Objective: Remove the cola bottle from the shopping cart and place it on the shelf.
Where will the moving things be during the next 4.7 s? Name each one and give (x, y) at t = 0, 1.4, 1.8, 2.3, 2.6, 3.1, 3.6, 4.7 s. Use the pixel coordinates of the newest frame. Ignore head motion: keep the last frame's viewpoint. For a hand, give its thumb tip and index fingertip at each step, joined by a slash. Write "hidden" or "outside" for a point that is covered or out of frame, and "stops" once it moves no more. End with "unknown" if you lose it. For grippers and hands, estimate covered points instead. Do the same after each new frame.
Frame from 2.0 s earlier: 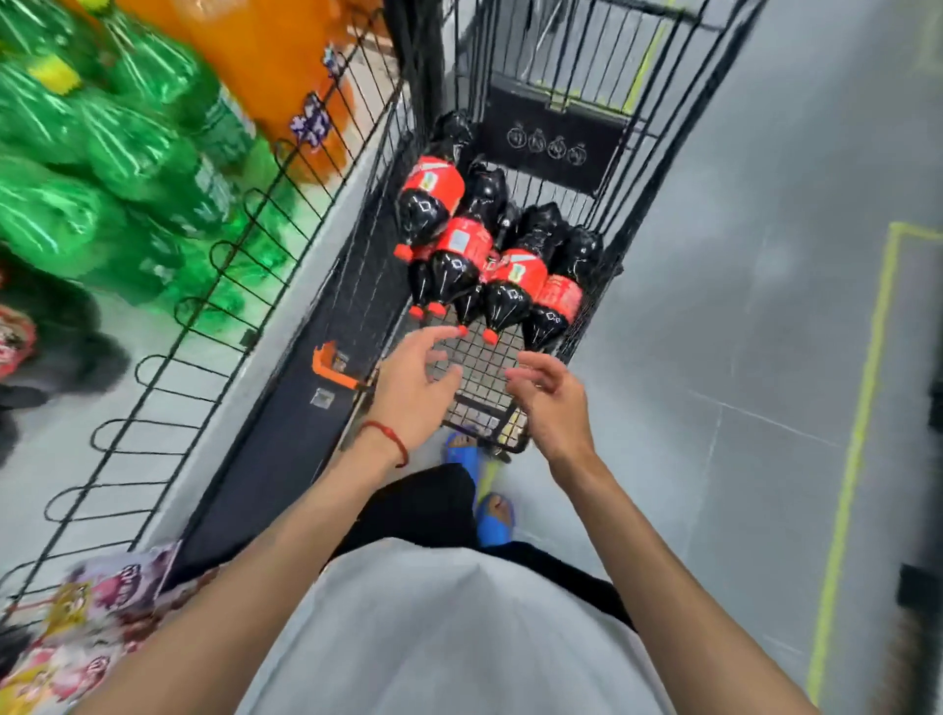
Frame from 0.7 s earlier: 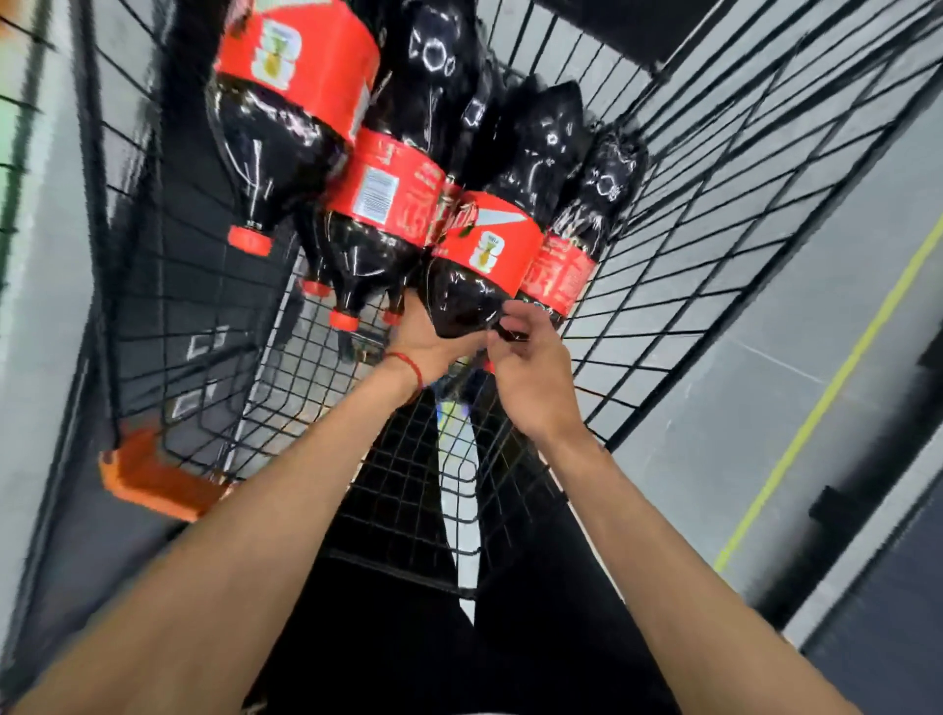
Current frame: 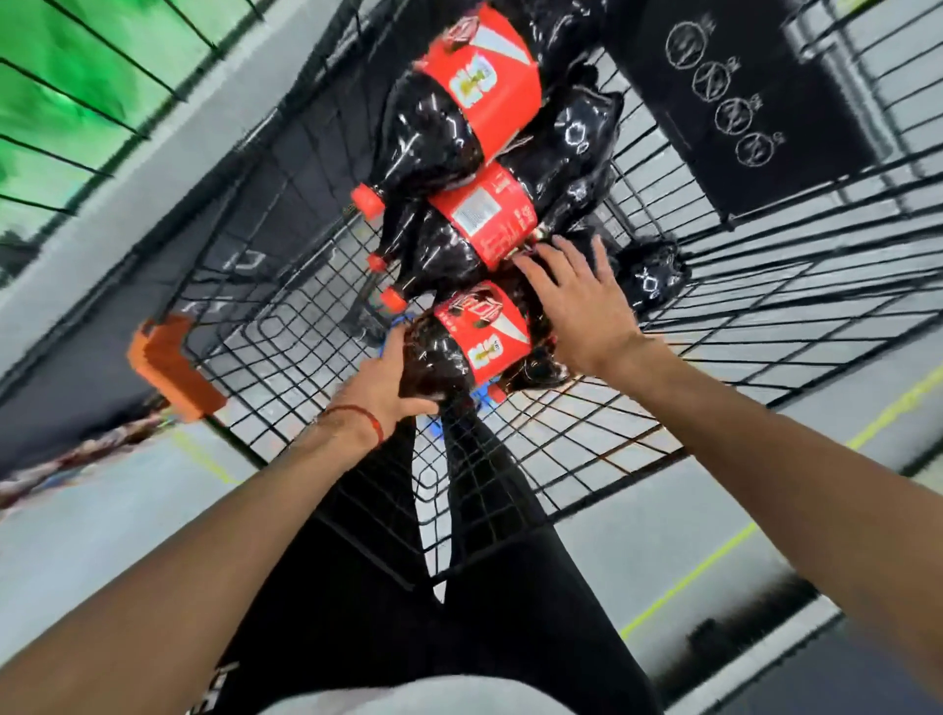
large cola bottle with red label: (486, 327) (388, 434) (114, 699) hidden hidden hidden outside outside
left hand: (437, 407)/(403, 330) (300, 461)/(274, 436) outside unknown
right hand: (557, 347)/(525, 249) (458, 455)/(488, 358) (285, 639)/(356, 508) outside unknown

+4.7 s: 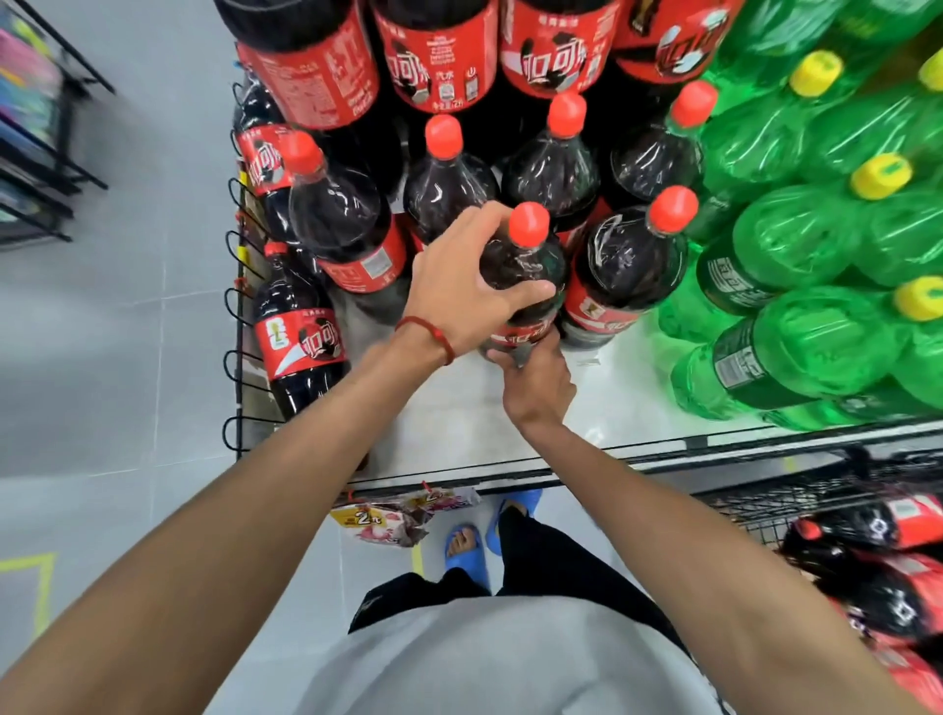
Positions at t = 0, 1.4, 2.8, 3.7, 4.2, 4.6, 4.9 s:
large cola bottle with red label: (902, 597) (902, 597) (902, 597) (888, 588) (823, 580) (845, 578) (891, 587)
left hand: (551, 282)/(516, 240) (591, 503)/(603, 463) (911, 659)/(889, 596) (839, 639)/(819, 588) (760, 579)/(778, 533) (792, 572)/(822, 544) (894, 594)/(905, 543)
right hand: (493, 348)/(546, 330) (680, 599)/(692, 563) outside (886, 661)/(918, 647) (891, 633)/(888, 553) (880, 627)/(901, 556) (890, 639)/(942, 586)

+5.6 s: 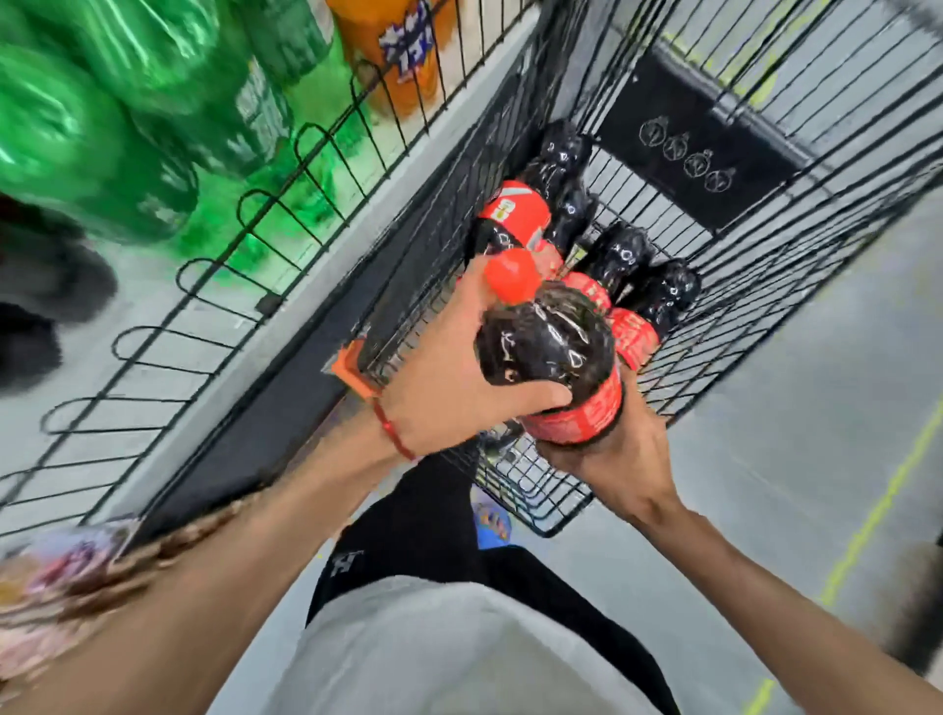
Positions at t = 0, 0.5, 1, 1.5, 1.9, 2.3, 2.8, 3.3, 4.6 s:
large cola bottle with red label: (553, 354) outside outside outside outside outside outside outside hidden
left hand: (561, 389)/(536, 271) outside/(254, 714) outside unknown
right hand: (536, 451)/(589, 360) (421, 705)/(467, 535) outside outside outside outside outside outside (546, 510)/(553, 485)

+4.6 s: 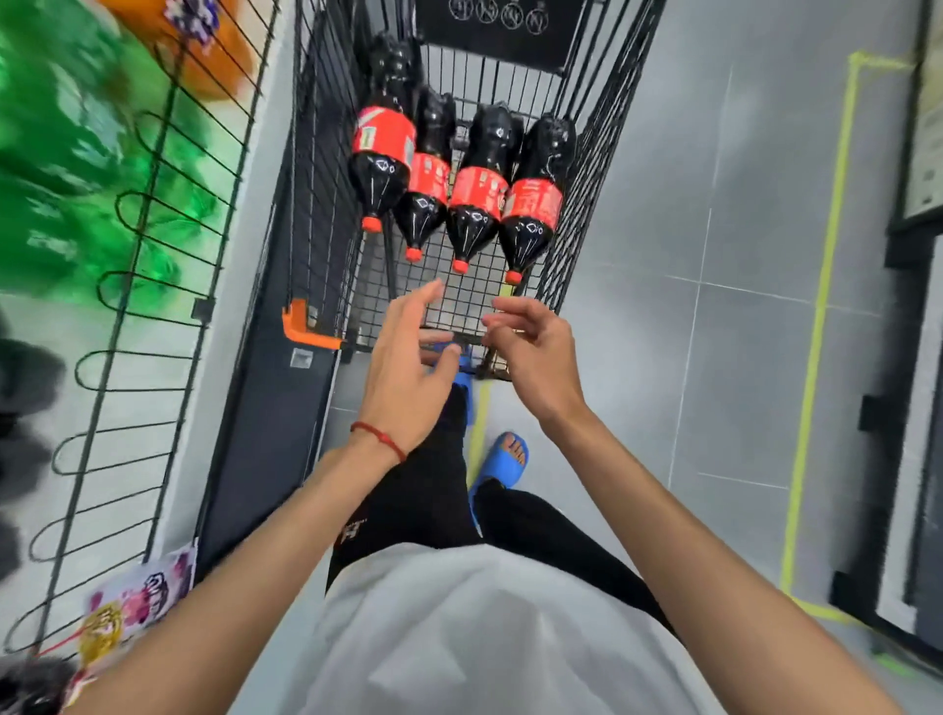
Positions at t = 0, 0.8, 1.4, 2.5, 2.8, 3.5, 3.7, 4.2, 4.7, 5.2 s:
large cola bottle with red label: (536, 196) (536, 201) (526, 193) (488, 233) (470, 251) (432, 268) (429, 248) (425, 210) (360, 299) outside
left hand: (448, 347)/(440, 280) (455, 261)/(458, 240) (502, 198)/(509, 222) (482, 193)/(488, 229) (463, 209)/(464, 239) (403, 218)/(414, 244) (372, 214)/(395, 232) (436, 246)/(391, 165) (420, 379)/(298, 236) (48, 511)/outside
right hand: (496, 327)/(494, 308) (498, 263)/(524, 264) (493, 252)/(490, 263) (520, 225)/(501, 181) (522, 261)/(473, 201) (467, 302)/(453, 245) (456, 293)/(457, 230) (429, 296)/(466, 217) (393, 389)/(403, 253) (53, 458)/outside

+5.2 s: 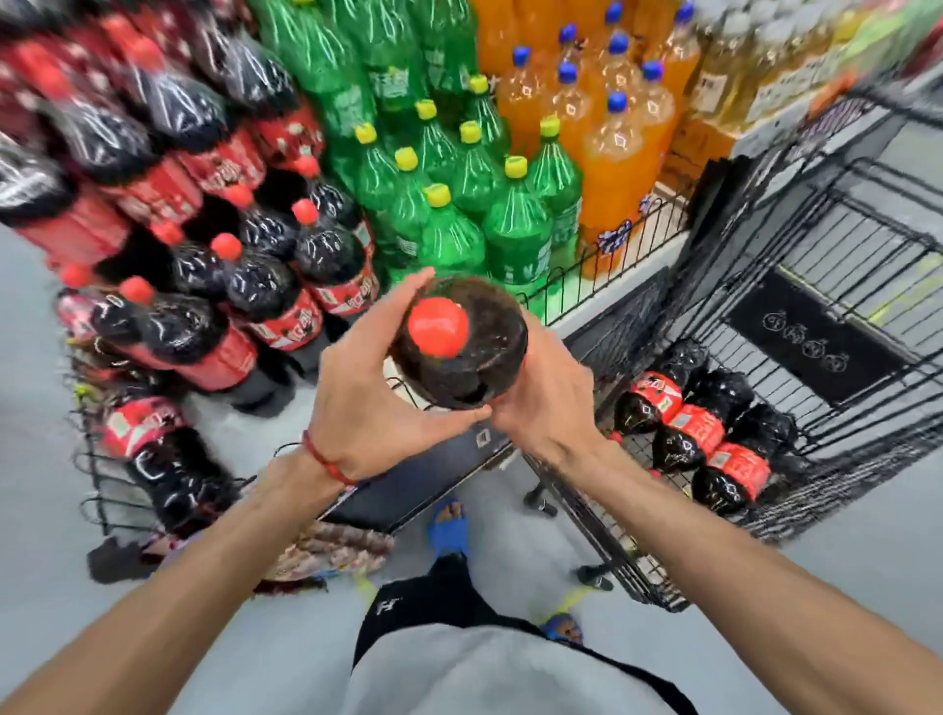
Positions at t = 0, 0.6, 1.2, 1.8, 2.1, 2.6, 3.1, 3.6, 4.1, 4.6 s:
large cola bottle with red label: (460, 342) (378, 308) (411, 324) (402, 309) (394, 307) (380, 306) stops
large cola bottle with red label: (744, 461) (744, 461) (744, 461) (744, 461) (744, 461) (744, 461) (744, 461) (744, 461) (734, 456) (730, 479)
left hand: (489, 406)/(429, 280) (355, 311)/(330, 231) (386, 318)/(376, 255) (391, 309)/(342, 249) (372, 320)/(333, 255) (389, 348)/(349, 293) (566, 392)/(583, 352) (682, 464)/(697, 441) (675, 474)/(686, 455) (640, 485)/(651, 476)
right hand: (466, 387)/(488, 305) (366, 330)/(397, 300) (405, 338)/(429, 336) (394, 344)/(426, 336) (403, 351)/(423, 335) (451, 368)/(452, 351) (614, 420)/(617, 405) (728, 476)/(726, 463) (694, 477)/(715, 483) (681, 502)/(687, 516)

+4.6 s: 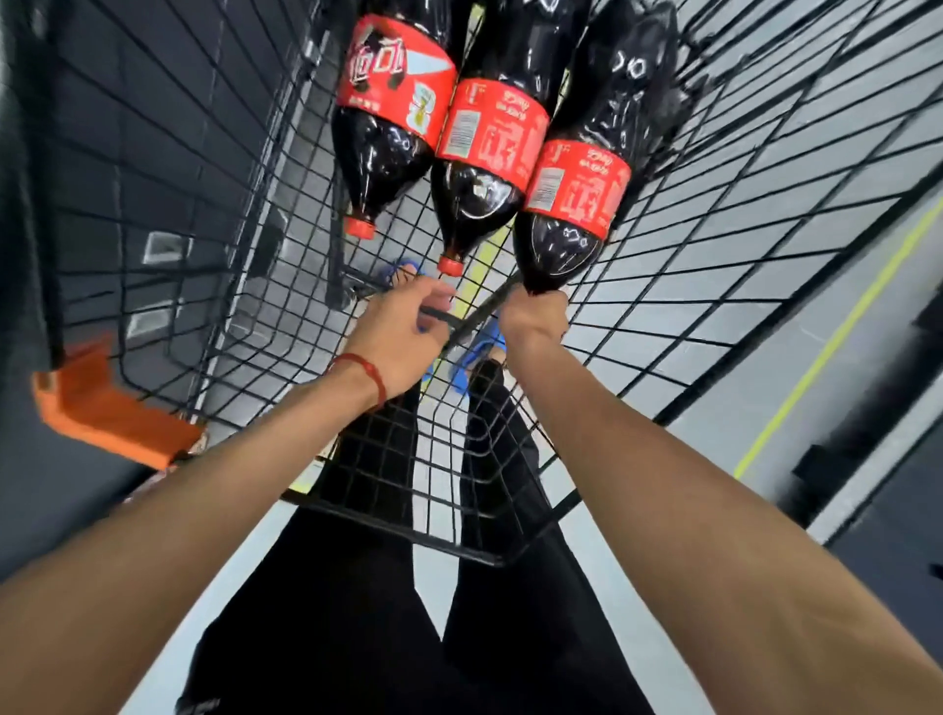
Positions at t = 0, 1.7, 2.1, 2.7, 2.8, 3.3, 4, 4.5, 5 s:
large cola bottle with red label: (585, 174) (529, 199) (509, 179) (479, 160) (464, 166) (331, 297) outside hidden outside
left hand: (438, 323)/(454, 290) (526, 244)/(483, 95) unknown
right hand: (515, 289)/(527, 297) (568, 227)/(570, 99) (552, 213)/(583, 61) (498, 252)/(553, 103) (469, 282)/(543, 118) (345, 655)/(419, 392) unknown

